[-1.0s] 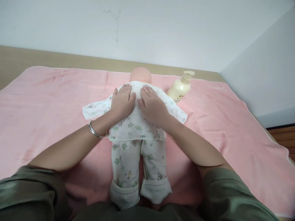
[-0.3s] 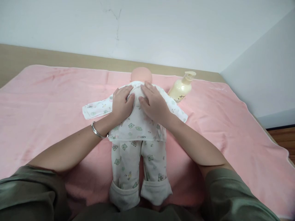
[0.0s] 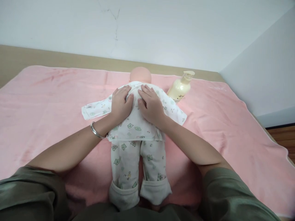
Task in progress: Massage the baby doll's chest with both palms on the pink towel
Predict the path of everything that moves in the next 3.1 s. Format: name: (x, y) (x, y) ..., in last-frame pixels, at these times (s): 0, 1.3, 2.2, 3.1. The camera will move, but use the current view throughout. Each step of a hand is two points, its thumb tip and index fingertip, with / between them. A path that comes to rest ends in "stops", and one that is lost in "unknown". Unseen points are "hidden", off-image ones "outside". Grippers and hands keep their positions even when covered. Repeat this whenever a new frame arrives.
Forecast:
left hand: (131, 93)/(134, 90) (152, 102)/(154, 105) (170, 49)/(180, 66) (120, 55)/(148, 53)
right hand: (140, 99)/(136, 90) (167, 76)/(159, 64) (179, 59)/(170, 68) (179, 71)/(177, 79)

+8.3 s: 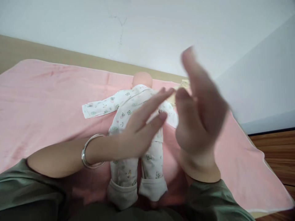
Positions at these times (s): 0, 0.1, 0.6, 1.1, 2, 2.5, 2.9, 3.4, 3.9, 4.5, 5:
left hand: (163, 110)/(176, 91) (148, 97)/(152, 83) (133, 94)/(138, 87) (135, 97)/(137, 89) (134, 96)/(139, 90) (132, 99)/(136, 92) (133, 98)/(136, 91) (132, 99)/(136, 91) (132, 99)/(136, 91) (134, 97)/(134, 88) (140, 102)/(137, 92)

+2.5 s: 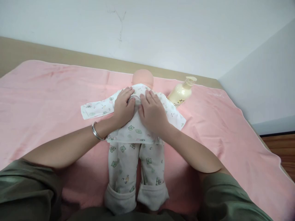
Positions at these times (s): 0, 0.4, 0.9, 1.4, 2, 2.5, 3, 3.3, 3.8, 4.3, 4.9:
left hand: (132, 98)/(136, 91) (133, 98)/(136, 90) (131, 98)/(136, 90) (132, 98)/(136, 90) (134, 97)/(134, 87) (139, 102)/(136, 91) (141, 103)/(138, 91) (137, 97)/(138, 89) (139, 103)/(139, 90) (136, 95)/(137, 89) (137, 96)/(137, 90)
right hand: (140, 105)/(140, 94) (140, 100)/(139, 88) (137, 107)/(132, 96) (137, 106)/(136, 93) (141, 106)/(145, 94) (143, 100)/(147, 89) (145, 98)/(146, 87) (142, 105)/(143, 93) (144, 98)/(144, 87) (141, 102)/(143, 90) (141, 100)/(145, 87)

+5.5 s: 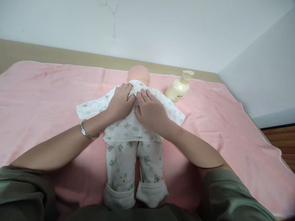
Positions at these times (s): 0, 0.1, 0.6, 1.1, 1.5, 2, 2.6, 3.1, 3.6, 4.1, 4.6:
left hand: (133, 93)/(133, 85) (134, 95)/(133, 87) (133, 93)/(135, 87) (133, 92)/(134, 87) (137, 100)/(138, 90) (135, 95)/(134, 85) (135, 95)/(134, 85) (136, 100)/(134, 89) (135, 96)/(134, 86) (133, 91)/(134, 86) (132, 92)/(136, 85)
right hand: (137, 104)/(137, 90) (138, 100)/(140, 87) (137, 104)/(137, 91) (138, 101)/(140, 90) (142, 94)/(144, 85) (140, 99)/(138, 88) (140, 97)/(139, 85) (141, 97)/(139, 85) (141, 98)/(138, 88) (139, 105)/(136, 93) (136, 103)/(138, 90)

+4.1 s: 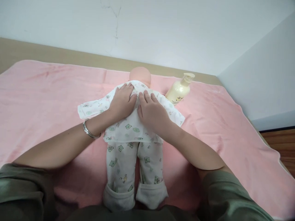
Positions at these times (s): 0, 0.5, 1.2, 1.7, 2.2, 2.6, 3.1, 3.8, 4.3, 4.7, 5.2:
right hand: (140, 106)/(138, 94) (137, 104)/(139, 91) (137, 106)/(139, 92) (140, 95)/(141, 84) (140, 96)/(141, 84) (142, 94)/(141, 87) (141, 97)/(141, 94) (142, 98)/(142, 94) (138, 105)/(137, 93) (141, 95)/(142, 85) (142, 97)/(137, 88)

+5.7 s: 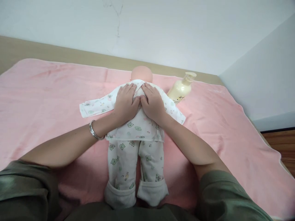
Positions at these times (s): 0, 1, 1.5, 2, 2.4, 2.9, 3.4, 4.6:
left hand: (137, 95)/(137, 86) (138, 98)/(139, 99) (138, 96)/(136, 88) (137, 94)/(136, 87) (138, 99)/(138, 90) (136, 95)/(136, 86) (136, 95)/(137, 86) (136, 95)/(139, 88)
right hand: (143, 95)/(140, 85) (143, 95)/(143, 84) (143, 97)/(141, 90) (142, 100)/(140, 92) (143, 95)/(143, 85) (142, 97)/(140, 85) (142, 97)/(140, 85) (144, 96)/(138, 83)

